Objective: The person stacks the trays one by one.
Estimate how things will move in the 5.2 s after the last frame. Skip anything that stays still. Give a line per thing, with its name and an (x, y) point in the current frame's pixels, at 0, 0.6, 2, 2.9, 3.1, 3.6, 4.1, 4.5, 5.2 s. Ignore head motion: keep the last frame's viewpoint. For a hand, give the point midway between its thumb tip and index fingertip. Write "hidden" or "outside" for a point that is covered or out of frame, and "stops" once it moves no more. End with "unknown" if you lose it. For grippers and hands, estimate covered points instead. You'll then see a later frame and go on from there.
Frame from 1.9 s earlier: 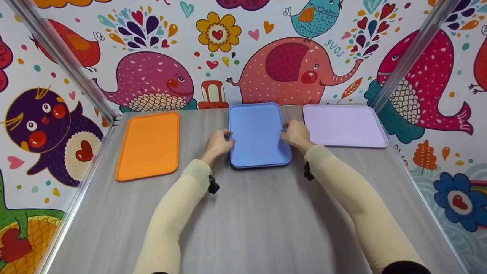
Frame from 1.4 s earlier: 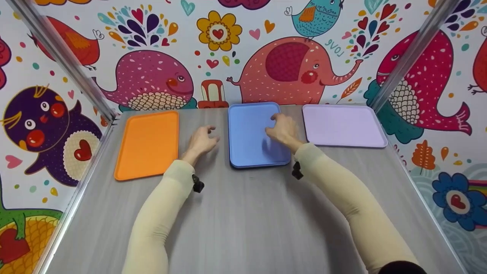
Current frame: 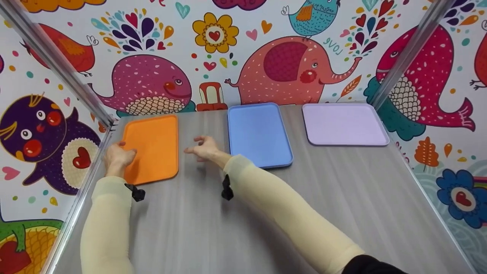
orange plastic tray: (151, 148) (151, 148) (154, 146) (170, 135) (178, 133) (199, 127) (218, 124) (234, 128) (254, 131)
left hand: (129, 149) (127, 155) (123, 156) (139, 143) (145, 139) (168, 134) (188, 131) (205, 134) (225, 137)
right hand: (190, 148) (174, 159) (183, 156) (200, 141) (207, 138) (227, 133) (246, 131) (262, 135) (280, 139)

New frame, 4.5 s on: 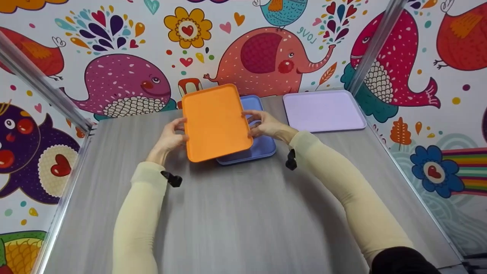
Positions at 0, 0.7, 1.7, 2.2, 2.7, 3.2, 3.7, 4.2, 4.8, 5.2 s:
orange plastic tray: (216, 123) (236, 124) (242, 127) stops
left hand: (187, 131) (208, 133) (216, 133) (233, 118) (261, 114) (277, 120) (287, 120) (291, 121) (291, 121) (292, 117)
right hand: (244, 128) (263, 130) (269, 135) (286, 126) (313, 121) (344, 115) (360, 117) (363, 123) stops

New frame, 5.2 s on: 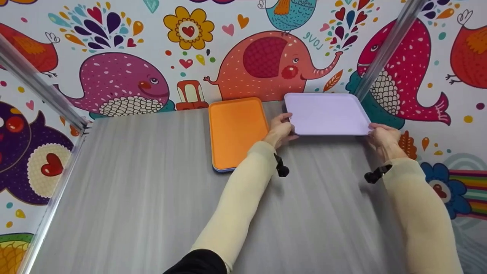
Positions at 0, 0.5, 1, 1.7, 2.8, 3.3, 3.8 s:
lavender plastic tray: (327, 114) (330, 111) (328, 111) (327, 112) (318, 114) (313, 117) (299, 123)
left hand: (293, 125) (295, 122) (294, 123) (288, 118) (282, 123) (263, 113) (260, 108)
right hand: (370, 131) (371, 129) (346, 131) (346, 131) (334, 133) (336, 130) (329, 132)

